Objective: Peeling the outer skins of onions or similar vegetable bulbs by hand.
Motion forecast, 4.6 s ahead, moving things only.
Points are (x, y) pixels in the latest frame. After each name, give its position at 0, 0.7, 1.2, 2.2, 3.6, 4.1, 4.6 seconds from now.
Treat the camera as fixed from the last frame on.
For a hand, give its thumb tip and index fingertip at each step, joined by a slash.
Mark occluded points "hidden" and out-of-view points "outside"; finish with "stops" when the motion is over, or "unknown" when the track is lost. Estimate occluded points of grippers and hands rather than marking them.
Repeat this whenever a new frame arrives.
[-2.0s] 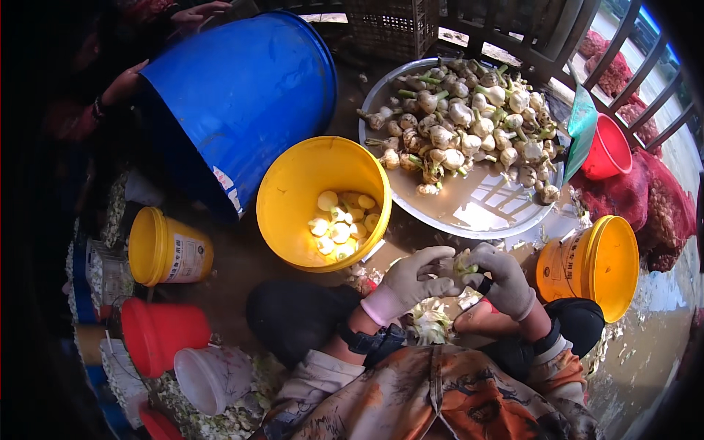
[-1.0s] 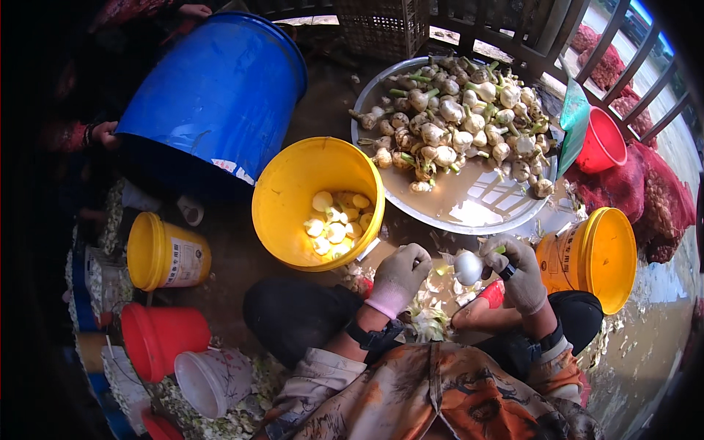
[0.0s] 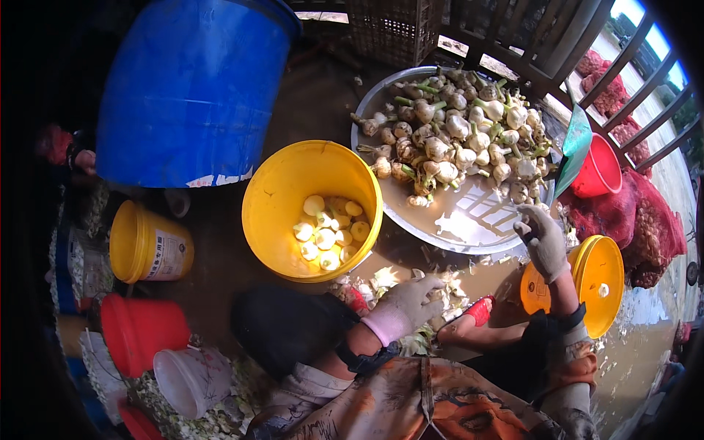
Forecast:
small garlic bulb with short stem: hidden (431, 263) (436, 273) (437, 289) (456, 285) (456, 294) (463, 284)
left hand: (438, 303)/(436, 283) (442, 280)/(429, 244) (448, 288)/(433, 264) (437, 293)/(446, 278) (448, 297)/(447, 282) (451, 301)/(451, 279) (452, 296)/(454, 279)
right hand: (519, 226)/(523, 211) (456, 254)/(451, 260) (452, 274)/(452, 265) (461, 286)/(462, 261) (470, 286)/(469, 278) (469, 292)/(465, 284) (478, 288)/(476, 281)

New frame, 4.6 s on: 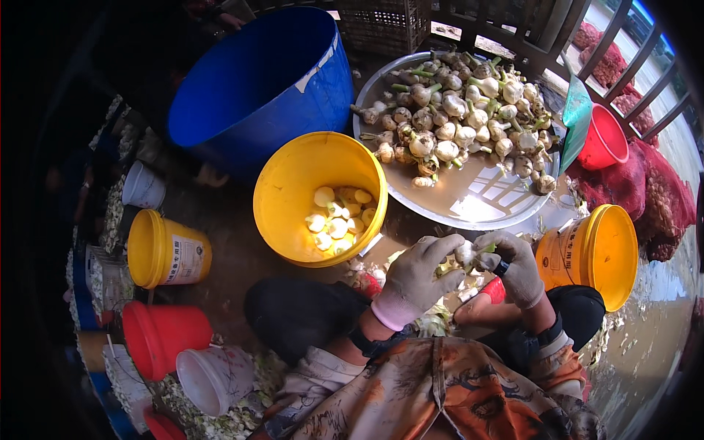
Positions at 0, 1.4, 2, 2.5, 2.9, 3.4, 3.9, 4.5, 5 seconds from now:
small garlic bulb with short stem: (465, 255) (467, 262) (473, 254) (476, 267) (613, 240) hidden hidden hidden hidden
garlic bulb with green stem: (447, 150) (447, 150) (447, 150) (447, 150) (447, 150) (452, 157) (453, 248) (450, 254) (454, 262)
left hand: (455, 268)/(455, 251) (453, 284)/(452, 263) (466, 280)/(464, 263) (463, 273)/(468, 253) (443, 279)/(440, 271) (419, 256)/(414, 245) (464, 270)/(439, 230) (443, 263)/(461, 248) (459, 252)/(461, 244)
right hand: (481, 258)/(478, 251) (483, 248)/(480, 252) (489, 239)/(484, 246) (487, 253)/(485, 262) (611, 241)/(611, 234) (450, 161)/(447, 163) (448, 244)/(456, 235) (473, 251)/(468, 236) (471, 252)/(468, 247)

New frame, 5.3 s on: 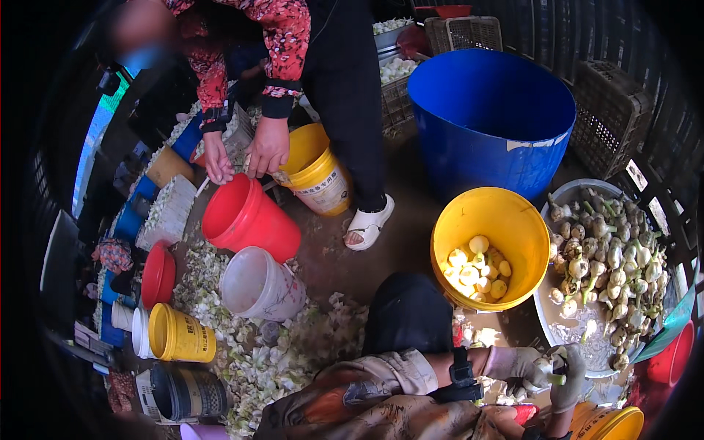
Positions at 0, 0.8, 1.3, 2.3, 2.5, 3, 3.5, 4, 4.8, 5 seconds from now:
garlic bulb with green stem: (543, 373) (567, 360) (577, 366) (579, 369) (577, 365) (576, 361) (582, 361) (580, 363) (562, 380) (583, 367)
left hand: (548, 379)/(539, 382) (549, 361)/(552, 345) (549, 373)/(563, 357) (550, 355)/(556, 337) (550, 382)/(564, 348) (541, 348)/(541, 341) (534, 347)/(537, 338) (520, 356)/(518, 355) (543, 375)/(546, 366) (501, 396)/(508, 388)
right hand: (553, 367)/(554, 357) (560, 377)/(568, 363) (569, 376)/(574, 363) (580, 378)/(572, 371) (570, 376)/(572, 365) (563, 379)/(571, 364) (554, 393)/(571, 372) (545, 403)/(560, 382) (537, 410)/(558, 387) (572, 384)/(577, 376)

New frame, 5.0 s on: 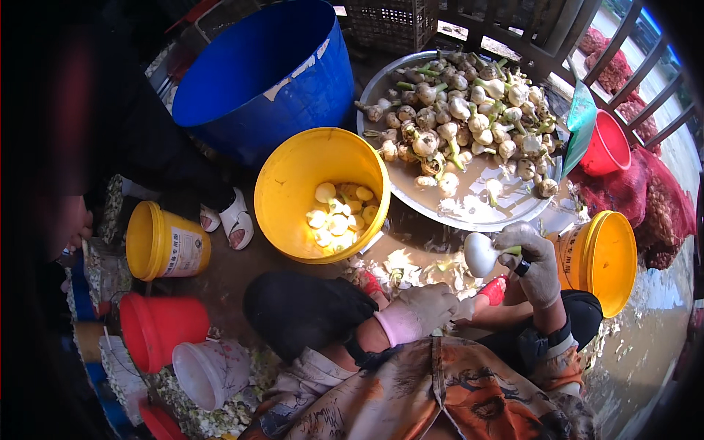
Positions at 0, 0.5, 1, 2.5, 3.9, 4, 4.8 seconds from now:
garlic bulb with green stem: (480, 254) (318, 206) hidden hidden hidden hidden hidden
garlic bulb with green stem: (494, 188) (471, 216) (447, 243) (455, 295) (475, 255) (474, 253) (477, 246)
left hand: (444, 311)/(444, 298) (347, 218)/(383, 212) (456, 264)/(442, 226) (461, 289)/(468, 274) (462, 259)/(462, 246) (460, 258)/(461, 245) (463, 288)/(462, 281)
right hand: (498, 260)/(498, 248) (489, 204)/(497, 196) (470, 235)/(463, 231) (470, 260)/(469, 238) (485, 239)/(483, 245) (486, 238)/(483, 244) (496, 231)/(489, 241)

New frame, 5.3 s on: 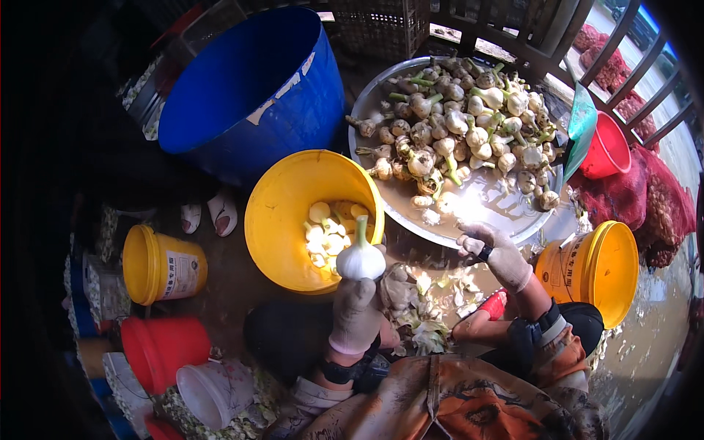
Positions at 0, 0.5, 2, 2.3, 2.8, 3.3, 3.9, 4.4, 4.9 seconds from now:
large garlic bulb with long stem: (447, 202) hidden (436, 280) (443, 281) (445, 307) (469, 283) (465, 283) (440, 280) (306, 235)
left hand: (381, 282)/(398, 254) (436, 281)/(435, 268) (449, 304)/(428, 256) (445, 306)/(441, 260) (458, 325)/(459, 300) (437, 309)/(428, 293) (457, 322)/(458, 311) (455, 310)/(441, 260) (420, 276)/(419, 258)
right hand: (466, 242)/(461, 227) (454, 217)/(464, 201) (441, 274)/(446, 262) (460, 277)/(454, 264) (469, 282)/(468, 257) (488, 280)/(484, 269) (481, 275)/(478, 268) (471, 260)/(464, 262) (456, 214)/(456, 215)

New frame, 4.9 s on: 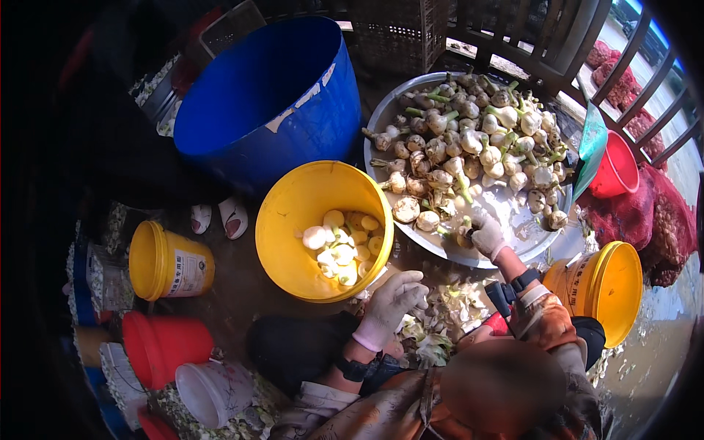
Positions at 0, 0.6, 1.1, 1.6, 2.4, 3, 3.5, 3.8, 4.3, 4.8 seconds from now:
small garlic bulb with green stem: (466, 233) (443, 282) (443, 295) (450, 314) (474, 305) (618, 266) hidden hidden hidden hidden
brownish garlic bulb with long stem: (428, 220) (428, 220) (428, 220) (428, 220) (428, 220) (428, 220) (428, 225) (431, 289) (446, 314) (450, 328)
left hand: (426, 290)/(426, 272) (457, 296)/(433, 264) (448, 306)/(455, 285) (455, 327)/(457, 317) (463, 315)/(464, 293) (432, 319)/(428, 298) (428, 309)/(420, 289) (448, 288)/(446, 274) (452, 313)/(442, 276) (446, 325)/(453, 287)
right hand: (463, 230)/(463, 230) (452, 272)/(451, 276) (460, 291)/(455, 285) (458, 292)/(453, 279) (477, 304)/(475, 293) (619, 270)/(618, 264) (436, 228)/(433, 211) (448, 297)/(449, 269) (460, 290)/(460, 285) (462, 291)/(458, 292)

